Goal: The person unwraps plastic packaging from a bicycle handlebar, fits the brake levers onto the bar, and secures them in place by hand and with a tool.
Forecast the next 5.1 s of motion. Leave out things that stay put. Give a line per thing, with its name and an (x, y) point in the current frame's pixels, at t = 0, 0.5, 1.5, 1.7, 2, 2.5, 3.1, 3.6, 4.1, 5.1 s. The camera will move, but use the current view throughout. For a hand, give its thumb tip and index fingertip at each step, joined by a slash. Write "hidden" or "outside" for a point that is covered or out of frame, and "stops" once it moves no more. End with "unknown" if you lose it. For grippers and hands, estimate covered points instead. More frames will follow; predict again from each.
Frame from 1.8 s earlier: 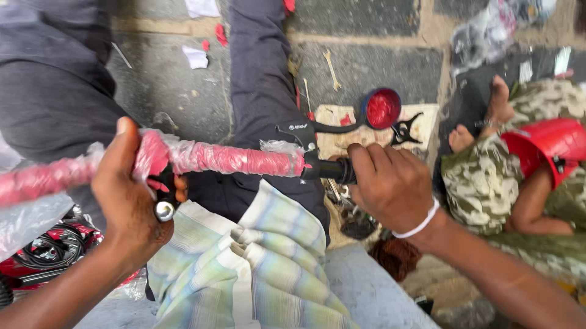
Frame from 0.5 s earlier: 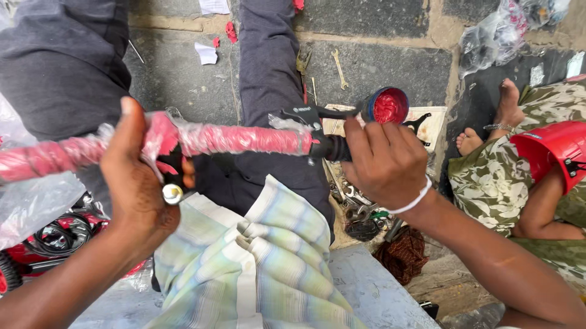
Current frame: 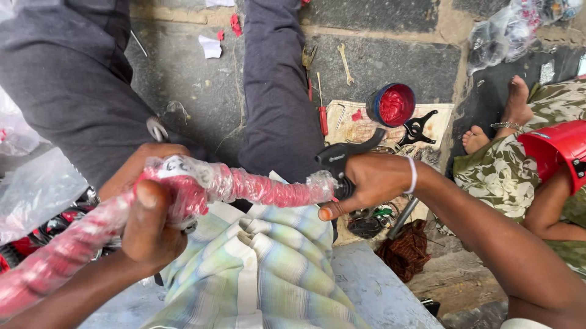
red handlebar in plastic wrap: (181, 187) (163, 142) (192, 102) (190, 108) (160, 99) (145, 118) (135, 116) (160, 117) (258, 110) hidden
black rubber grip: (353, 186) (349, 133) (348, 120) (333, 117) (291, 80) (292, 128) (267, 102) (281, 112) (307, 112) (316, 73)
red-handled screwdriver: (322, 112) (322, 112) (322, 112) (322, 112) (322, 112) (322, 112) (322, 112) (327, 118) outside outside
black brake lever: (341, 153) (321, 93) (325, 84) (313, 92) (259, 61) (260, 95) (235, 74) (254, 89) hidden hidden
left hand: (164, 190)/(183, 171) (106, 122)/(162, 138) (155, 81)/(190, 99) (153, 87)/(186, 106) (128, 80)/(161, 97) (120, 108)/(150, 122) (106, 104)/(135, 107) (134, 99)/(165, 120) outside outside
right hand: (331, 218)/(370, 197) (328, 138)/(336, 120) (319, 130)/(336, 108) (358, 113)/(358, 108) (310, 136)/(320, 129) (335, 151)/(341, 146) (339, 173)/(344, 167) (316, 126)/(319, 124) outside outside

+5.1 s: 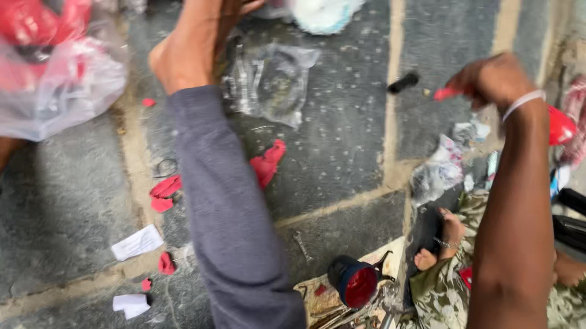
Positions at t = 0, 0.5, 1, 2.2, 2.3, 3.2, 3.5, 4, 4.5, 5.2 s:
black rubber grip: (403, 83) (386, 158) (329, 157) outside outside outside outside outside outside outside
red-handled screwdriver: (444, 93) (407, 163) (346, 312) hidden hidden hidden hidden hidden hidden hidden
left hand: (189, 42)/outside (173, 23)/outside (189, 85)/(185, 45) outside outside outside outside outside outside outside
right hand: (457, 79)/(452, 77) (420, 158)/(417, 158) (343, 161)/(350, 159) outside outside outside outside outside outside outside

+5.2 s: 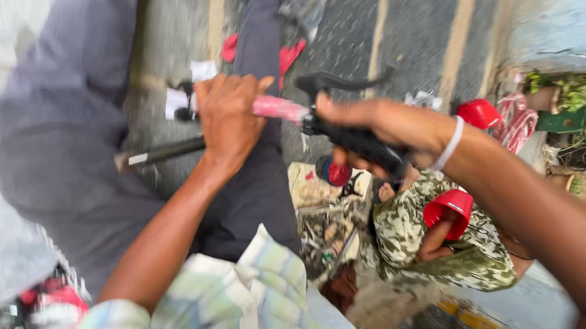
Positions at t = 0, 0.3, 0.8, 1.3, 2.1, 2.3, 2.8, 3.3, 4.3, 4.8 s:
red handlebar in plastic wrap: (238, 103) (228, 98) (211, 89) (219, 95) (216, 91) (215, 89) (228, 95) (243, 109) (294, 146) (309, 132)
black rubber grip: (183, 114) (180, 123) (169, 117) (168, 115) hidden hidden hidden hidden (368, 179) (419, 173)
black rubber grip: (371, 148) (359, 116) (343, 87) (323, 81) (306, 72) (317, 74) (309, 96) (313, 109) (101, 158) (128, 143)
black brake lever: (176, 91) (171, 96) (168, 90) hidden hidden hidden hidden hidden (351, 150) (399, 150)
left hand: (269, 85)/(256, 97) (253, 76)/(241, 86) (246, 84)/(239, 77) (246, 80)/(234, 81) (242, 66)/(227, 77) (242, 68)/(230, 79) (231, 73)/(216, 94) (228, 85)/(218, 82) (291, 165)/(264, 131) (266, 213)/(249, 194)
right hand: (331, 112)/(349, 162) (473, 119)/(409, 78) (362, 80)/(378, 67) (342, 104)/(335, 64) (306, 46)/outside (288, 126)/(281, 79) (297, 39)/(324, 30) (266, 76)/(286, 49) (279, 150)/(275, 153) (298, 149)/(298, 149)

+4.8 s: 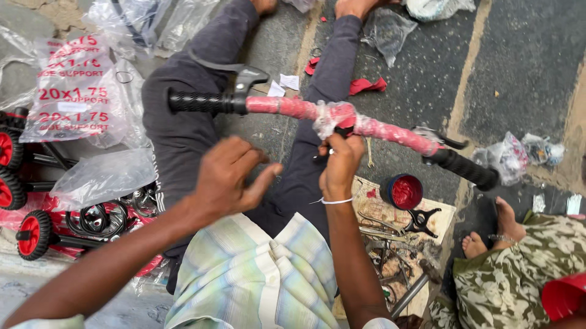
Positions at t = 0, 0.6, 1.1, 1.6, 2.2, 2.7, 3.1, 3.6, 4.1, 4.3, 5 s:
red handlebar in plastic wrap: (339, 117) (274, 147) (264, 152) (261, 141) (255, 154) (259, 152) (289, 157) (300, 160) (291, 154) (295, 156) (288, 147)
black rubber grip: (467, 169) (424, 176) (389, 182) (367, 151) (342, 164) (346, 158) (363, 171) (364, 169) (360, 164) (363, 160) (370, 149)
black rubber grip: (197, 101) (111, 159) (98, 177) (113, 189) (119, 182) (124, 183) (145, 218) (174, 228) (153, 222) (171, 237) (132, 209)
small metal hex key: hidden hidden hidden hidden hidden hidden hidden (338, 173) (353, 165) (333, 151) (353, 181)
black brake lever: (440, 140) (364, 168) (362, 159) (344, 133) (322, 145) (326, 139) (348, 151) (347, 153) (345, 146) (344, 144) (346, 133)
left hand: (276, 167)/(267, 150) (263, 130)/(280, 135) (248, 129)/(259, 140) (243, 126)/(258, 136) (246, 136)/(255, 152) (251, 134)/(259, 151) (293, 150)/(287, 143) (305, 160)/(295, 143) (298, 156)/(289, 139) (301, 160)/(292, 143) (293, 143)/(284, 132)
right hand: (328, 132)/(328, 132) (350, 201)/(369, 138) (343, 178)/(366, 141) (396, 165)/(397, 164) (352, 182)/(357, 179) (353, 188)/(355, 185) (342, 176)/(349, 175) (339, 178)/(342, 176) (357, 164)/(359, 161) (336, 152)/(336, 149) (354, 168)/(351, 164)

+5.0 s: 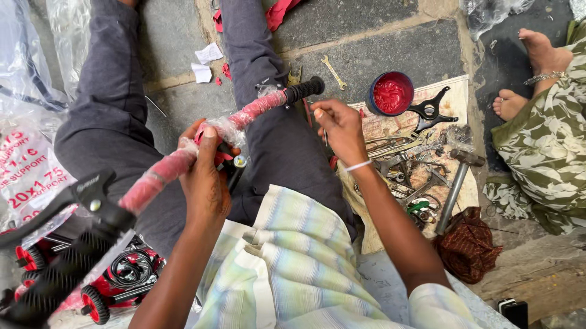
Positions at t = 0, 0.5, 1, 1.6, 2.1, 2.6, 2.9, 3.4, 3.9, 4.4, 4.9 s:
red handlebar in plastic wrap: (212, 135) (178, 172) (162, 176) (168, 166) (213, 138) (231, 137) (235, 138) (238, 132) (233, 125) stops
black rubber grip: (306, 89) (319, 141) (328, 160) (317, 121) (299, 44) (301, 83) (306, 82) (309, 78) (300, 66) stops
black rubber grip: (60, 276) hidden hidden hidden (122, 298) (158, 247) (156, 238) (156, 232) (153, 222) (149, 218) (149, 217)
small metal hex key: (322, 128) hidden hidden (290, 49) (307, 112) (313, 110) (311, 98) (302, 99) (297, 89) (292, 94) (291, 95)
black brake lever: (268, 86) (287, 119) (284, 130) (279, 100) (274, 57) (277, 73) (280, 72) (284, 67) (273, 59) stops
left hand: (208, 131)/(205, 121) (170, 170)/(167, 157) (146, 168)/(156, 156) (148, 157)/(160, 149) (193, 139)/(195, 123) (226, 132)/(227, 125) (225, 129)/(229, 124) (227, 127)/(230, 122) (223, 119)/(226, 116) stops
right hand: (315, 114)/(311, 110) (292, 83)/(276, 81) (278, 155)/(273, 132) (295, 60)/(286, 48) (302, 111)/(304, 105) (312, 112)/(313, 106) (315, 99)/(318, 97) (303, 96)/(302, 99) (302, 84)/(301, 87) (299, 92)/(300, 93) (297, 90)/(296, 91)

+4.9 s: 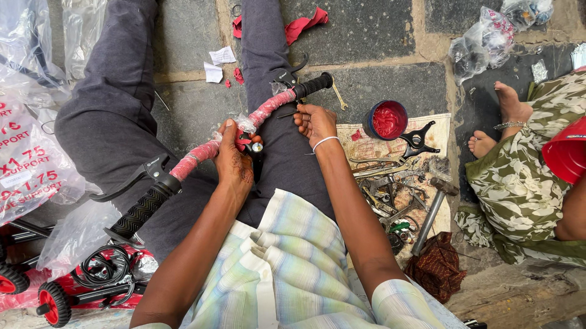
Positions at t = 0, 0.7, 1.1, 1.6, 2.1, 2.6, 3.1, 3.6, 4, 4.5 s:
red handlebar in plastic wrap: (238, 130) (238, 132) (237, 132) (236, 133) (235, 134) (234, 133) (231, 128) (229, 123) (227, 128) (223, 127)
black rubber grip: (315, 85) (315, 84) (315, 82) (314, 79) (315, 84) (312, 81) (317, 64) (306, 63) (312, 68) (317, 64)
black rubber grip: (138, 213) (134, 210) (132, 213) (133, 212) (128, 207) (129, 211) (123, 232) (141, 257) (131, 250) (111, 256)
small metal hex key: (295, 110) (298, 105) (298, 103) (297, 100) (305, 104) (297, 100) (299, 95) (292, 92) (291, 99) (301, 92)
black brake lever: (290, 74) (290, 73) (290, 73) (287, 72) (289, 73) (286, 71) (287, 56) (276, 56) (279, 59) (282, 54)
left hand: (230, 121)/(231, 120) (227, 122)/(231, 120) (226, 122)/(231, 122) (225, 122)/(234, 126) (224, 124)/(237, 130) (222, 123)/(234, 127) (218, 119)/(224, 114) (216, 123)/(217, 113) (214, 122)/(217, 113) (208, 120)/(214, 111)
right hand: (301, 106)/(300, 107) (301, 105)/(299, 107) (301, 106)/(300, 105) (294, 102)/(296, 100) (313, 97)/(320, 98) (295, 108)/(304, 100) (301, 93)/(303, 94) (301, 88)/(295, 91) (283, 98)/(302, 96) (316, 81)/(325, 81)

